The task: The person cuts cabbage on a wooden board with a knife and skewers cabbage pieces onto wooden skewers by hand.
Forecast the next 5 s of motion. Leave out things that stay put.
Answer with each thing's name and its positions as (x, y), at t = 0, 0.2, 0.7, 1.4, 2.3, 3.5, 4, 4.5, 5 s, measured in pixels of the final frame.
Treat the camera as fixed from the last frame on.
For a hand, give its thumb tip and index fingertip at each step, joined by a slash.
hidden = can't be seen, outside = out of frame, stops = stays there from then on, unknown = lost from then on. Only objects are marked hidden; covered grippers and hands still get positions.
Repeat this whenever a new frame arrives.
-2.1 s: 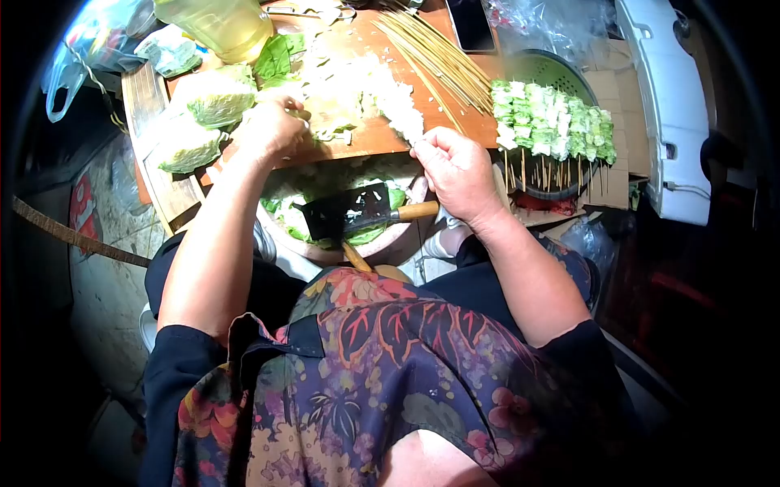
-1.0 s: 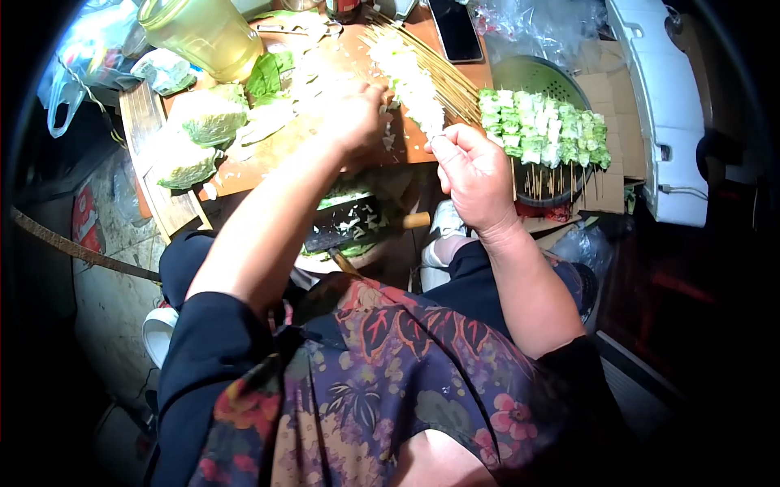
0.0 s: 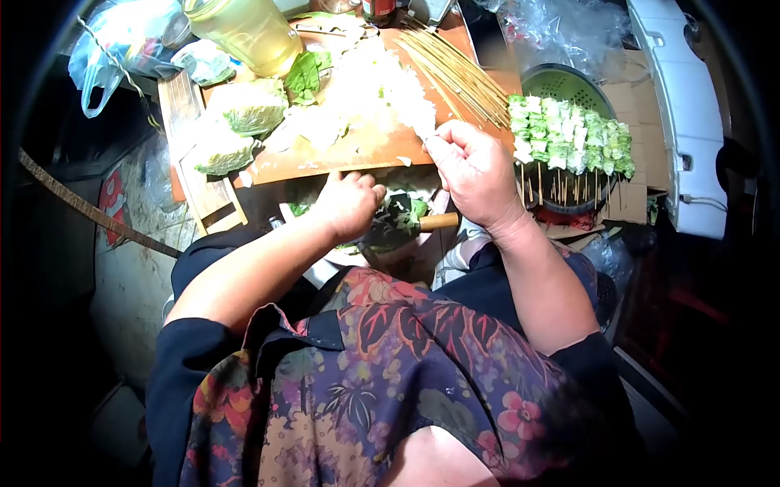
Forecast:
wooden skewer with pale cabbage pieces: (406, 97) (401, 99) (397, 102) (421, 107) (452, 102) (449, 119) stops
green cabbage wedge: (251, 108) (251, 108) (251, 108) (251, 108) (277, 108) (349, 150) (339, 151) stops
bunch of loose pale cabbage leaves: (305, 128) (305, 128) (324, 34) (334, 38) stops
left hand: (360, 210)/(375, 195) (319, 148)/(327, 122) (318, 47)/(302, 28) (237, 121)/(218, 96) (254, 99)/(253, 95) (347, 153)/(345, 165) (331, 136)/(330, 133) (329, 141)/(332, 138) (339, 145)/(337, 137)
right hand: (431, 142)/(434, 155) (429, 146)/(428, 158) (430, 151)/(433, 163) (439, 141)/(444, 142) (465, 152)/(464, 154) (398, 176)/(402, 164) (357, 155)/(359, 142) (344, 150)/(351, 120) (347, 144)/(361, 127)

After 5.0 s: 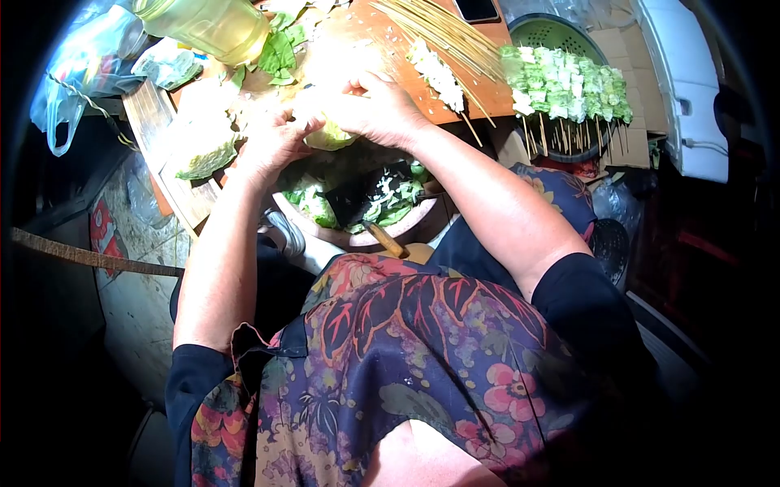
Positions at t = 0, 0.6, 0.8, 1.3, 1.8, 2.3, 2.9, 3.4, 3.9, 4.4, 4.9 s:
cleaver with wooden handle: (375, 195) (375, 195) (375, 195) (375, 195) (379, 193) (372, 197) (379, 104) (363, 120) (361, 117) (361, 117) (365, 104)
green cabbage wedge: (323, 122) (330, 121) (311, 116) (256, 100) (242, 110) stops
pale inner cabbage chunk: hidden hidden (364, 82) (333, 124) (346, 117) (331, 110) (338, 104) (344, 107) (343, 109) (343, 110) (331, 103)
left hand: (324, 119)/(319, 111) (337, 118)/(328, 104) (309, 111)/(307, 101) (249, 93)/(221, 73) (351, 128)/(338, 126) (330, 107)/(320, 108) (334, 101)/(330, 100) (337, 98)/(333, 94) (333, 98)/(333, 98) (333, 98)/(330, 98) (321, 96)/(319, 97)
right hand: (333, 117)/(345, 97) (348, 122)/(359, 87) (370, 81)/(374, 73) (341, 144)/(326, 117) (436, 195)/(431, 183) (433, 215)/(429, 196) (431, 173)/(435, 162) (420, 180)/(428, 169) (423, 176)/(430, 166) (424, 177)/(431, 167) (423, 172)/(429, 161)

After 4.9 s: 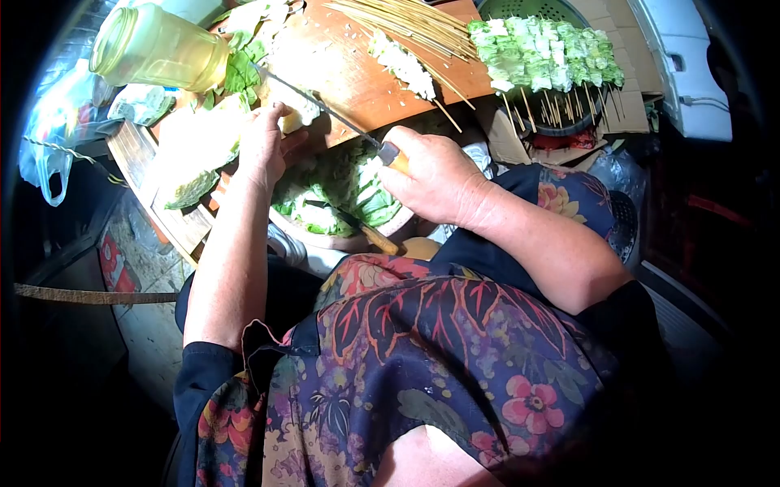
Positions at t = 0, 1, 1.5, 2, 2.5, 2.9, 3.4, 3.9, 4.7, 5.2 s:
cleaver with wooden handle: (324, 108) (330, 115) (326, 110) (325, 104) (322, 126) (314, 116) (310, 117) (339, 85) (338, 84) (323, 108)
pale inner cabbage chunk: (296, 111) (309, 116) (310, 113) (308, 120) (312, 123) (311, 123) (282, 139) (283, 143) (285, 149) (285, 149)
left hand: (284, 107)/(285, 107) (312, 119)/(297, 114) (317, 121)/(302, 117) (298, 117)/(290, 118) (299, 113)/(291, 116) (300, 114)/(292, 117) (276, 127)/(257, 111) (307, 116)/(301, 96) (288, 104)/(286, 91) (299, 104)/(291, 106)
right hand: (387, 170)/(395, 156) (381, 182)/(393, 165) (377, 160)/(386, 148) (381, 170)/(388, 160) (390, 177)/(395, 167) (376, 161)/(382, 154) (364, 163)/(364, 148) (385, 156)/(391, 148) (375, 149)/(380, 143) (377, 178)/(381, 168)

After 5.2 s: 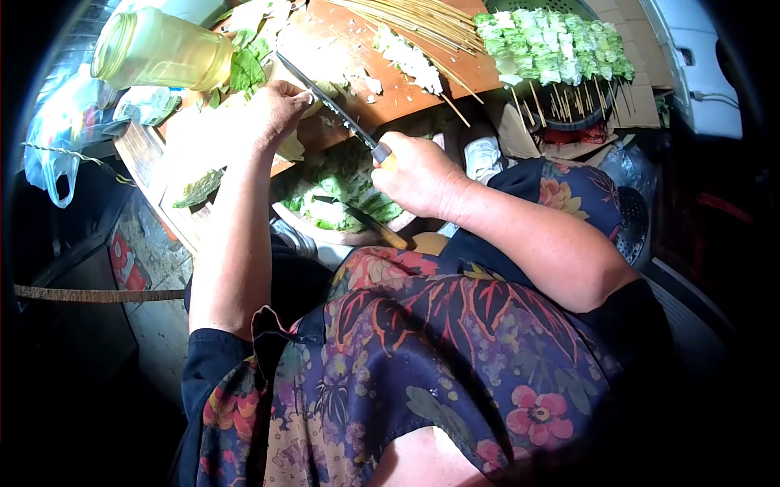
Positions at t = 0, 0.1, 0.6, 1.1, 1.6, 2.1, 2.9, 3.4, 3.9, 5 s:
cleaver with wooden handle: (328, 102) (328, 104) (323, 100) (324, 98) (334, 67) (343, 48) (344, 45) (318, 71) (321, 95) (309, 132)
pale inner cabbage chunk: (290, 146) (290, 146) (290, 146) (290, 146) (290, 146) (290, 146) (290, 146) (294, 141) (302, 125) (300, 130)
left hand: (304, 99)/(296, 101) (307, 97)/(297, 101) (302, 99)/(299, 103) (309, 106)/(298, 99) (306, 72)/(305, 64) (324, 55)/(325, 51) (273, 103)/(294, 76) (287, 146)/(290, 119) (305, 113)/(298, 134) (296, 118)/(292, 125)
right hand: (384, 172)/(388, 162) (384, 172)/(388, 161) (371, 158)/(379, 150) (378, 157)/(382, 147) (380, 129)/(389, 121) (381, 114)/(389, 103) (385, 122)/(393, 112) (374, 146)/(380, 127) (378, 168)/(382, 153) (370, 193)/(380, 176)

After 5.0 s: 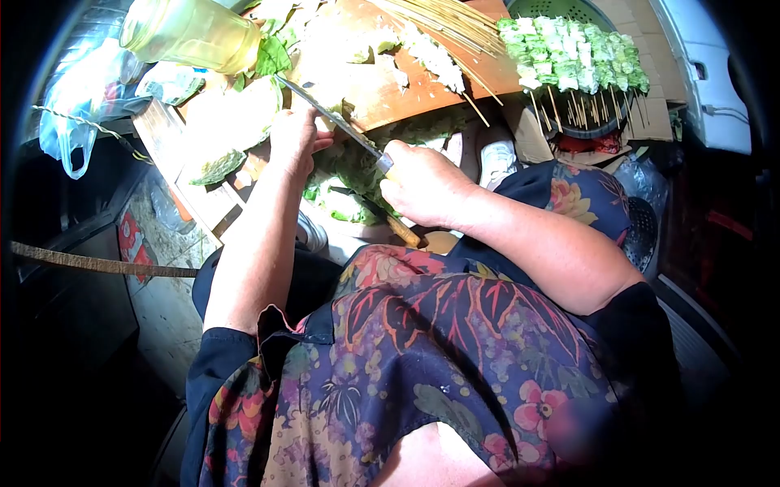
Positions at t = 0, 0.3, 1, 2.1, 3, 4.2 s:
cleaver with wooden handle: (333, 118) (332, 109) (355, 82) (339, 105) (357, 91) (334, 106)
right hand: (390, 181)/(399, 166) (381, 171)/(393, 160) (397, 151)/(401, 141) (384, 164)/(393, 154) (402, 151)/(408, 144) (387, 158)/(388, 150)

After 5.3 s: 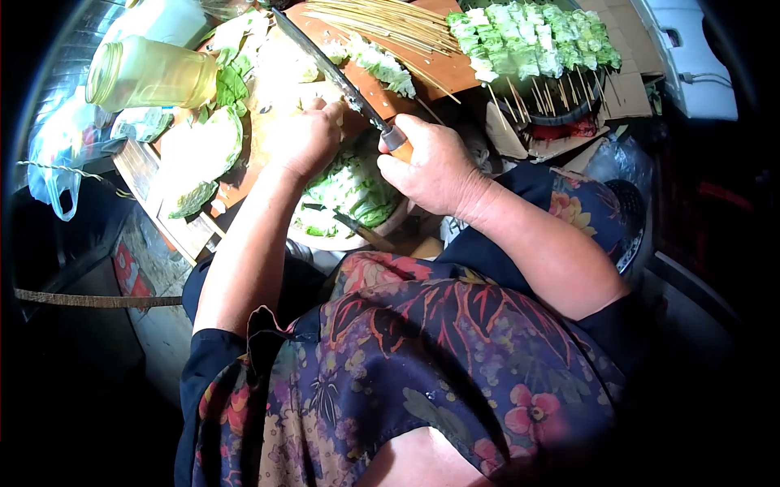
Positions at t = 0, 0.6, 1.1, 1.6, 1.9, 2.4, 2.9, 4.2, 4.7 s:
wooden skewer with pale cabbage pieces: (383, 68) (383, 68) (383, 68) (383, 68) (383, 68) (383, 68) (373, 67) (304, 171) (295, 174)
cleaver with wooden handle: (333, 72) (364, 122) (362, 125) (371, 111) (373, 149) (359, 193) stops
left hand: (333, 123)/(329, 111) (330, 116)/(321, 109) (337, 113)/(326, 110) (353, 119)/(335, 112) (251, 96)/(250, 90) (244, 116)/(236, 104) (246, 119)/(242, 109) (235, 139)/(236, 109) (251, 153)/(260, 117)
right hand: (386, 157)/(396, 147) (424, 182)/(428, 172) (429, 172)/(431, 163) (431, 176)/(433, 167) (436, 199)/(434, 188) (407, 146)/(413, 134) (409, 106)/(415, 108) (362, 211)/(363, 200) (355, 223)/(358, 214)

